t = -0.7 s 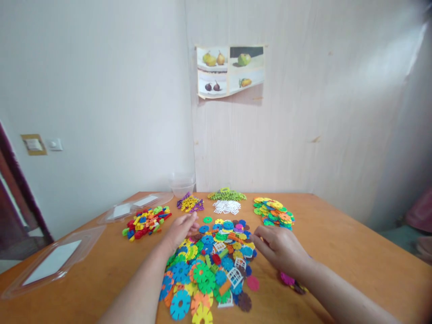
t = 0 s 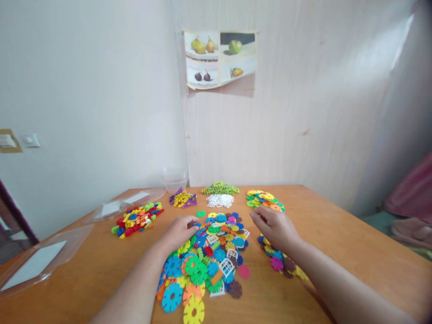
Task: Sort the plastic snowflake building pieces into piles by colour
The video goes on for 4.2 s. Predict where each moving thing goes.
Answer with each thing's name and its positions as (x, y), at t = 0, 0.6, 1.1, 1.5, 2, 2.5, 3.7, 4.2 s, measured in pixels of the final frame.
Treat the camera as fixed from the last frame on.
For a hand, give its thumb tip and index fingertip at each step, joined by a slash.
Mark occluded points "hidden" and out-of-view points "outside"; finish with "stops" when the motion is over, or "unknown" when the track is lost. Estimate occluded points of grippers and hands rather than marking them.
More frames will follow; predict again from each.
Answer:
blue snowflake disc: hidden (213, 225) (242, 221) (277, 204) (274, 207) hidden hidden hidden
left hand: (200, 227)/(202, 224) (212, 219)/(213, 224) (221, 228)/(221, 226) (200, 212)/(199, 215) (200, 218)/(199, 220) (202, 229)/(201, 233) (207, 218)/(207, 222) (197, 212)/(196, 217)
right hand: (253, 214)/(258, 223) (237, 230)/(232, 223) (247, 218)/(243, 219) (280, 204)/(280, 203) (279, 208)/(279, 205) (273, 203)/(271, 203) (265, 205)/(265, 207) (277, 207)/(277, 205)

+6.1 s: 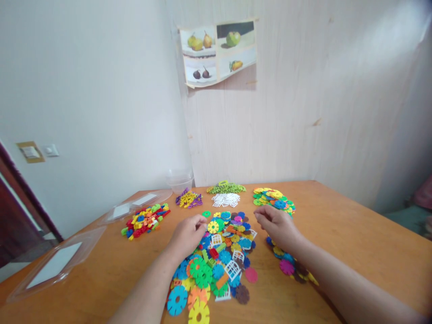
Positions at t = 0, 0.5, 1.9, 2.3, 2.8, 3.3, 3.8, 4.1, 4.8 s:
small green snowflake disc: (207, 214) (207, 214) (207, 214) (207, 214) (207, 214) (207, 214) (204, 215) (214, 210) (232, 202)
white window piece: (217, 239) (216, 238) (219, 227) (234, 201) (233, 203) hidden hidden hidden hidden
left hand: (207, 226)/(209, 225) (217, 241)/(217, 236) (215, 223)/(214, 221) (191, 214)/(192, 217) (190, 217)/(192, 222) stops
right hand: (257, 215)/(255, 218) (254, 220)/(251, 224) (224, 226)/(225, 228) (234, 200)/(235, 201) (227, 187)/(229, 187) (216, 206)/(218, 207) (207, 219)/(211, 216) (206, 221)/(210, 215) (237, 200)/(235, 200)

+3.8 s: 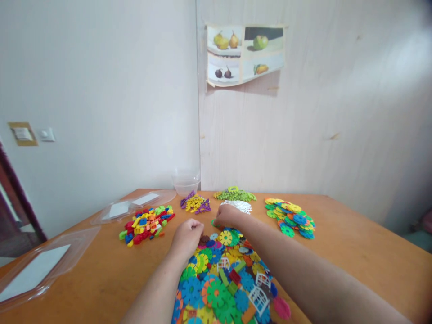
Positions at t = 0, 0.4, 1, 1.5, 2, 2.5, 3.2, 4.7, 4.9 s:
small green snowflake disc: (214, 222) (226, 218) (246, 210) (285, 228) (281, 228) hidden hidden hidden hidden
small orange block: hidden hidden hidden hidden hidden hidden (232, 242) (177, 220) (172, 225)
left hand: (203, 226)/(203, 231) (203, 225)/(203, 231) (204, 225)/(203, 230) (204, 225)/(203, 231) (204, 225)/(203, 231) (218, 232)/(217, 229) (230, 245)/(228, 247) (179, 224)/(178, 227) (170, 227)/(168, 224)
right hand: (217, 227)/(220, 224) (215, 229)/(219, 223) (252, 209)/(249, 208) (292, 227)/(288, 228) (288, 235)/(287, 240) (253, 238)/(252, 235) (240, 247)/(236, 247) (250, 222)/(250, 232) (252, 222)/(251, 232)

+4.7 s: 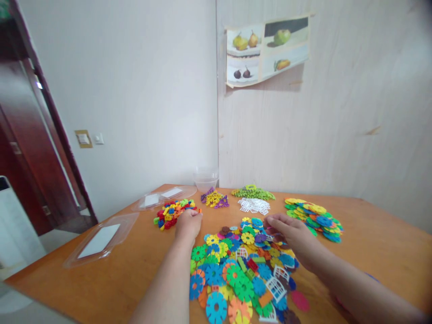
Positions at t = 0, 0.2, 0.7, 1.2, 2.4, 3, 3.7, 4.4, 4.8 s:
small yellow snowflake disc: (248, 238) (248, 238) (248, 238) (248, 238) (251, 235) (250, 235) (249, 231) (280, 216) (306, 226)
purple snowflake disc: (260, 238) (260, 238) (260, 238) (260, 238) (299, 222) (304, 229) (310, 228) hidden hidden
left hand: (201, 215)/(200, 218) (193, 217)/(192, 215) (199, 219)/(202, 218) (206, 214)/(209, 216) (246, 238)/(251, 232) (245, 240)/(251, 234) (245, 224)/(245, 233) (245, 222)/(243, 228) (236, 219)/(232, 226)
right hand: (268, 218)/(268, 228) (270, 218)/(269, 227) (273, 217)/(272, 225) (268, 229)/(268, 234) (305, 218)/(305, 224) (304, 217)/(303, 221) (266, 235)/(261, 230) (283, 217)/(281, 217) (310, 223)/(307, 225)

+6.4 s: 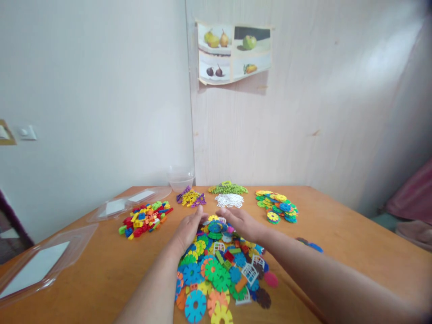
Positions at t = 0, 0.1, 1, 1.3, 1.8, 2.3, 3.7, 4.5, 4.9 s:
small plastic block: hidden hidden hidden hidden hidden hidden (222, 216) (149, 216) hidden
left hand: (203, 208)/(210, 217) (203, 208)/(209, 217) (214, 216)/(216, 222) (219, 223)/(219, 221) (225, 229)/(225, 225) (231, 228)/(232, 226) (226, 215)/(223, 217) (160, 219)/(156, 217) (160, 219)/(158, 216)
right hand: (223, 209)/(216, 218) (236, 200)/(232, 209) (238, 210)/(231, 220) (256, 213)/(252, 218) (281, 214)/(280, 220) (271, 219)/(276, 229) (275, 213)/(275, 222) (270, 222)/(273, 232) (269, 222)/(274, 232)

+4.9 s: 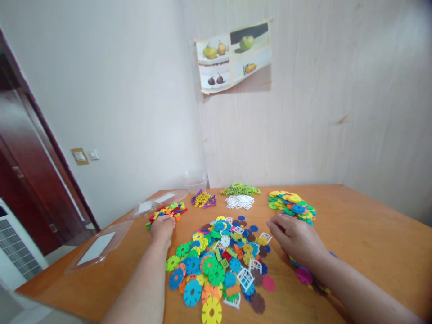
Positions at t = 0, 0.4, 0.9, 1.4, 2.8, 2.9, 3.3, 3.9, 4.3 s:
small orange block: hidden (235, 247) (236, 246) (233, 235) hidden hidden hidden hidden hidden
small red block: (227, 256) (227, 256) (227, 256) (227, 256) (227, 256) (227, 256) (227, 256) (227, 254) (202, 210)
left hand: (175, 218)/(174, 215) (184, 212)/(184, 213) (235, 247)/(235, 243) (234, 237)/(232, 237) (179, 211)/(178, 211) (189, 209)/(189, 209) (221, 258)/(228, 248) (224, 260)/(229, 252) (203, 214)/(199, 214)
right hand: (271, 224)/(277, 235) (271, 224)/(276, 235) (267, 226)/(270, 236) (266, 226)/(270, 236) (267, 227)/(273, 239) (266, 228)/(270, 239) stops

